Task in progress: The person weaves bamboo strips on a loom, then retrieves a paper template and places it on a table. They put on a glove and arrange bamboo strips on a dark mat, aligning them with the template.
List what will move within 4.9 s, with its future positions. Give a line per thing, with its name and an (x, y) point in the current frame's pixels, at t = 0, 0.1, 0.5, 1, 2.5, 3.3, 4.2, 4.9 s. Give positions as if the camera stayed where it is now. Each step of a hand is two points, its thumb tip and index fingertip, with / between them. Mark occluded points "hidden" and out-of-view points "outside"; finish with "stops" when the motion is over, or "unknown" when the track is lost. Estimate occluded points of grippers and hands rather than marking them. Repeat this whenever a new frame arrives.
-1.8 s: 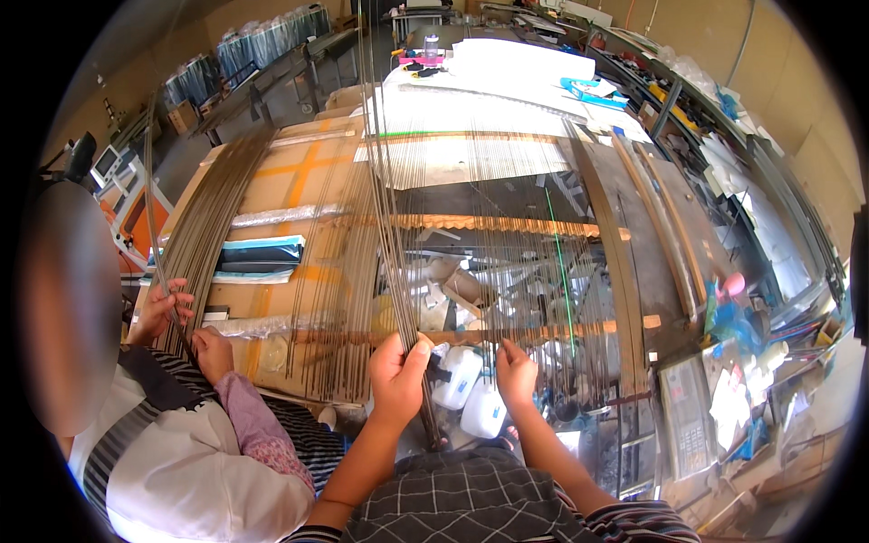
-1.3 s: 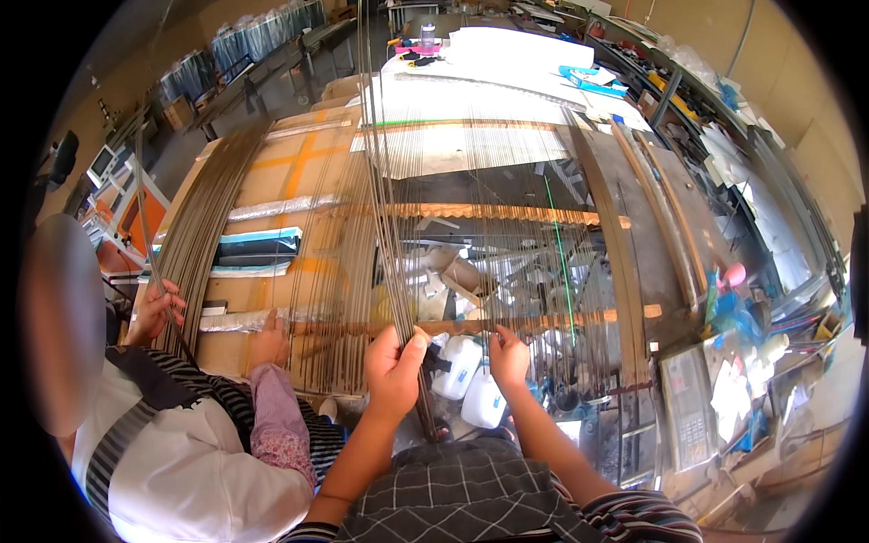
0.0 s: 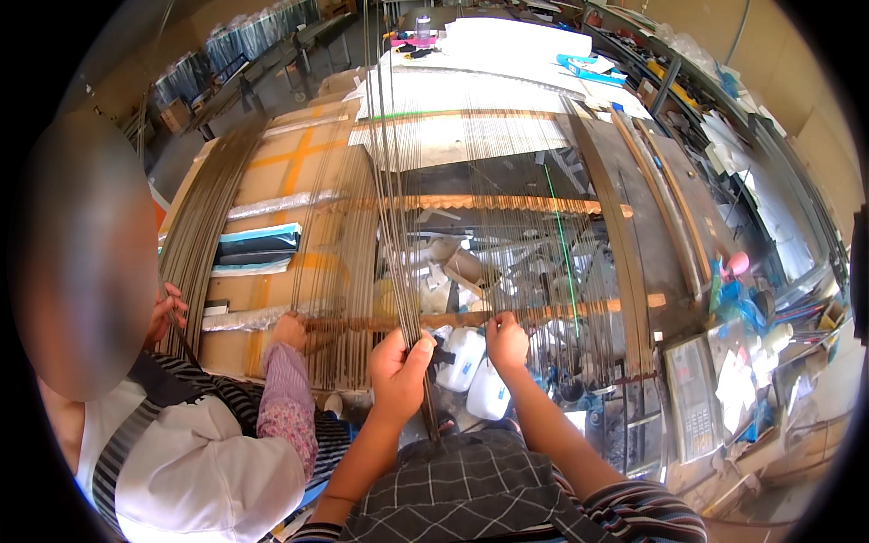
bundle of thin bamboo strips: (391, 233) (391, 235) (390, 237) (412, 233) (402, 234) (386, 232) (399, 232) (432, 227)
left hand: (426, 342)/(430, 346) (425, 342)/(429, 346) (424, 344)/(428, 348) (444, 346)/(443, 352) (427, 331)/(433, 328) (422, 335)/(427, 331) (429, 343)/(433, 341) (461, 329)/(465, 328)
right hand: (493, 321)/(499, 322) (494, 320)/(498, 323) (494, 324)/(501, 328) (490, 325)/(499, 327) (507, 367)/(509, 352) (493, 339)/(494, 333) (480, 326)/(488, 328) (461, 365)/(456, 360)

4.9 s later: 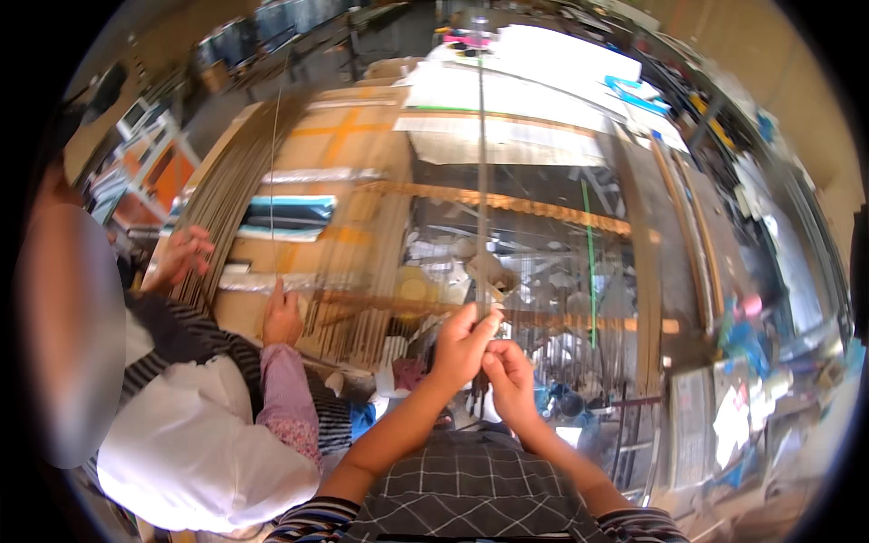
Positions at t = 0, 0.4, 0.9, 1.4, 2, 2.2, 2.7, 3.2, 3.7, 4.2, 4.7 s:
bundle of thin bamboo strips: (482, 217) (489, 204) (473, 205) (465, 215) (480, 209) (499, 202) (487, 189) (516, 213) (579, 236) (599, 243) (583, 246)
left hand: (493, 320)/(497, 321) (487, 305)/(492, 306) (480, 312)/(483, 313) (474, 320)/(476, 321) (487, 315)/(494, 312) (494, 313)/(506, 309) (479, 282)/(485, 290) (521, 324)/(522, 326) (545, 369)/(545, 365) (546, 375)/(545, 374) (541, 372)/(539, 370)
right hand: (486, 356)/(482, 351) (522, 348)/(522, 348) (514, 335)/(517, 335) (500, 322)/(505, 323) (480, 354)/(477, 352) (495, 358)/(492, 351) (540, 349)/(545, 343) (523, 337)/(525, 333) (505, 337)/(512, 336) (506, 327)/(512, 323) (497, 324)/(502, 327)

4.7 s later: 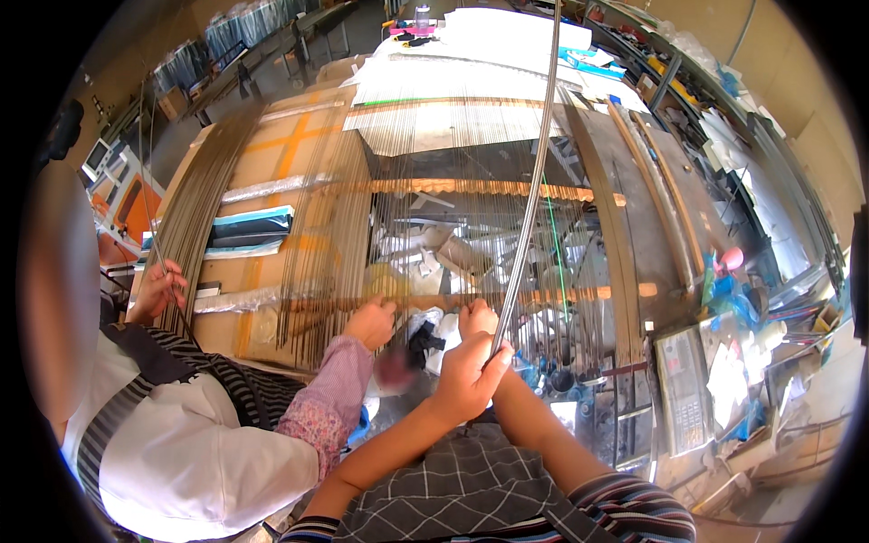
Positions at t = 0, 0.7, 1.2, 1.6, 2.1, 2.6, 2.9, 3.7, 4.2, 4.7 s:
bundle of thin bamboo strips: (528, 217) (524, 201) (528, 184) (427, 183) (427, 193) (441, 204) (445, 198) (458, 192) (460, 195) (465, 197)
left hand: (503, 354)/(502, 351) (512, 327)/(512, 324) (510, 313)/(514, 306) (447, 292)/(455, 284) (443, 310)/(449, 302) (450, 315)/(458, 316) (454, 305)/(463, 314) (478, 310)/(480, 312) (475, 322)/(474, 321) (472, 325)/(470, 322)
right hand: (464, 309)/(470, 312) (505, 346)/(492, 340) (535, 340)/(535, 335) (501, 327)/(503, 319) (473, 310)/(475, 307) (459, 316)/(465, 321) (466, 324)/(458, 333) (488, 321)/(491, 318) (474, 315)/(478, 314) (453, 329)/(460, 329)

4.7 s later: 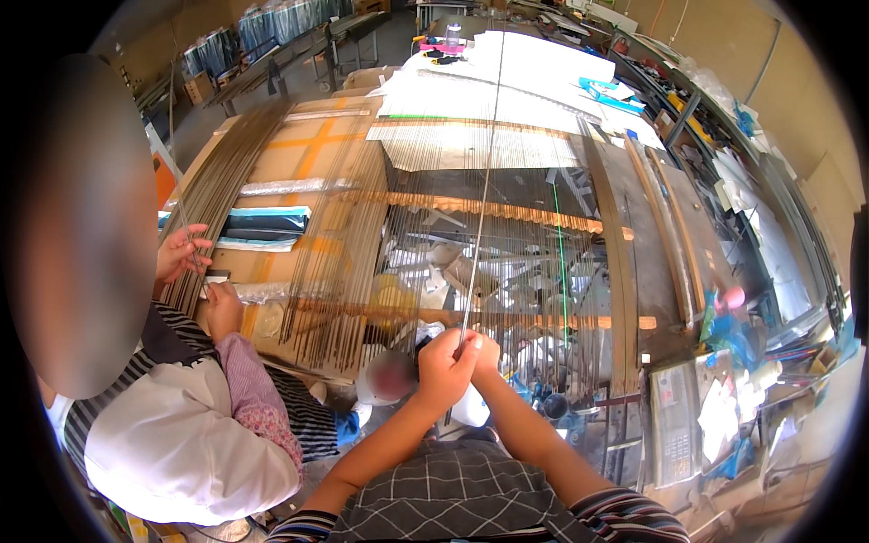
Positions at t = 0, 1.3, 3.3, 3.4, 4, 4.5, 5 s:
left hand: (476, 340)/(474, 338) (474, 301)/(486, 300) (479, 354)/(470, 329) (476, 361)/(469, 339) (441, 427)/(444, 419) (436, 427)/(439, 418) (434, 427)/(437, 418)
right hand: (455, 345)/(462, 345) (508, 356)/(513, 349) (481, 351)/(484, 337) (482, 350)/(485, 337) (472, 341)/(476, 328) (467, 337)/(471, 325) (463, 336)/(466, 324)

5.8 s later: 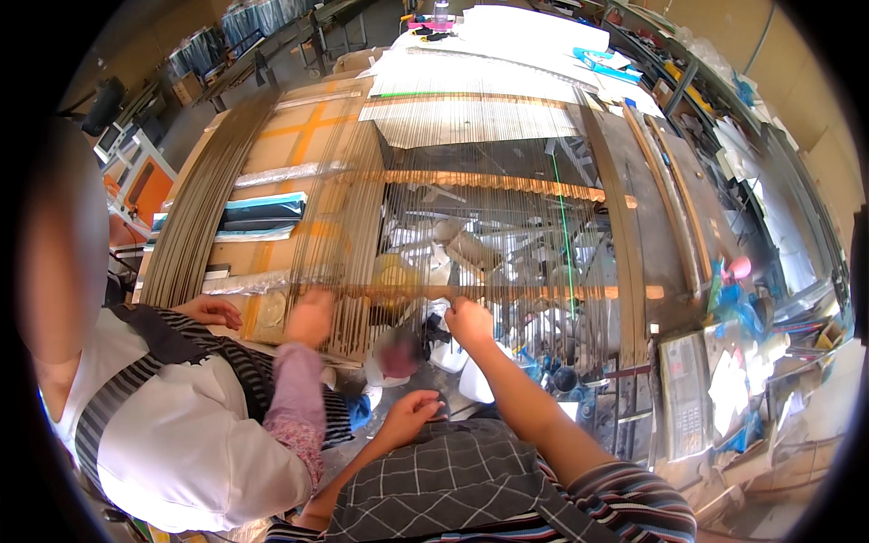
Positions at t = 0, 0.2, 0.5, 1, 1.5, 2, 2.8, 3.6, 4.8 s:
long black-and-white template strip: hidden hidden hidden hidden (656, 513) (656, 513) (646, 498) (642, 499) (654, 512)
long black-and-white template strip: hidden hidden hidden hidden hidden hidden (629, 511) (629, 512) outside
left hand: (435, 406)/(438, 398) (434, 404)/(438, 395) (433, 392)/(439, 388) (542, 421)/(552, 431) (613, 495)/(607, 493) (647, 472)/(642, 471) (646, 471)/(645, 462) (639, 469)/(643, 458) (648, 460)/(651, 459)
right hand: (451, 310)/(458, 312) (451, 310)/(459, 312) (470, 345)/(476, 344) (543, 433)/(556, 416) (571, 533)/(569, 534) (617, 530)/(615, 531) (624, 517)/(626, 517) (624, 518)/(625, 518) outside

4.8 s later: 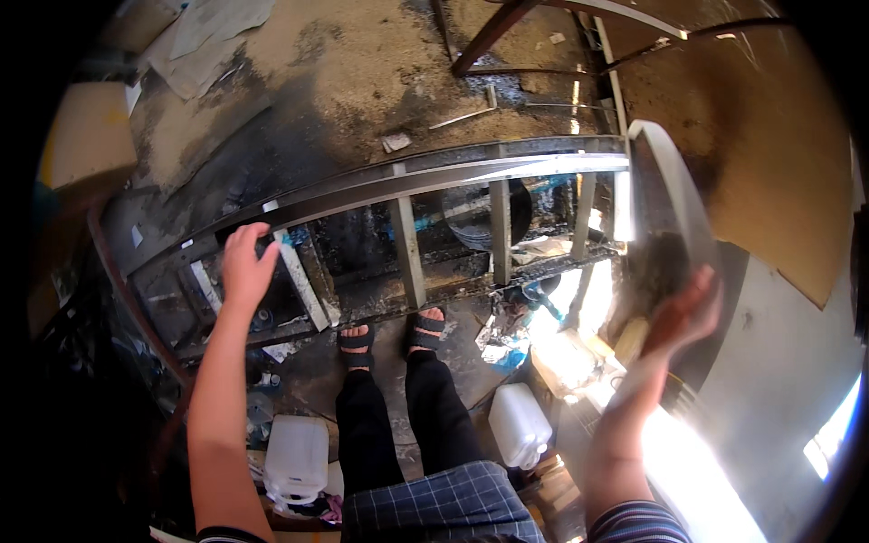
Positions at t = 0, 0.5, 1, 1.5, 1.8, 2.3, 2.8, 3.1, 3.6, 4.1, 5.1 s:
long black-and-white template strip: (434, 178) (458, 173) (691, 423) hidden outside outside outside outside outside outside outside
long black-and-white template strip: (695, 231) (717, 379) (696, 477) outside outside outside outside outside outside outside outside
left hand: (271, 245)/(267, 228) (251, 239)/(250, 219) (328, 467)/(316, 449) unknown
right hand: (696, 281)/(699, 268) (732, 429)/(728, 414) (699, 483)/(691, 470) outside outside outside outside outside outside outside outside

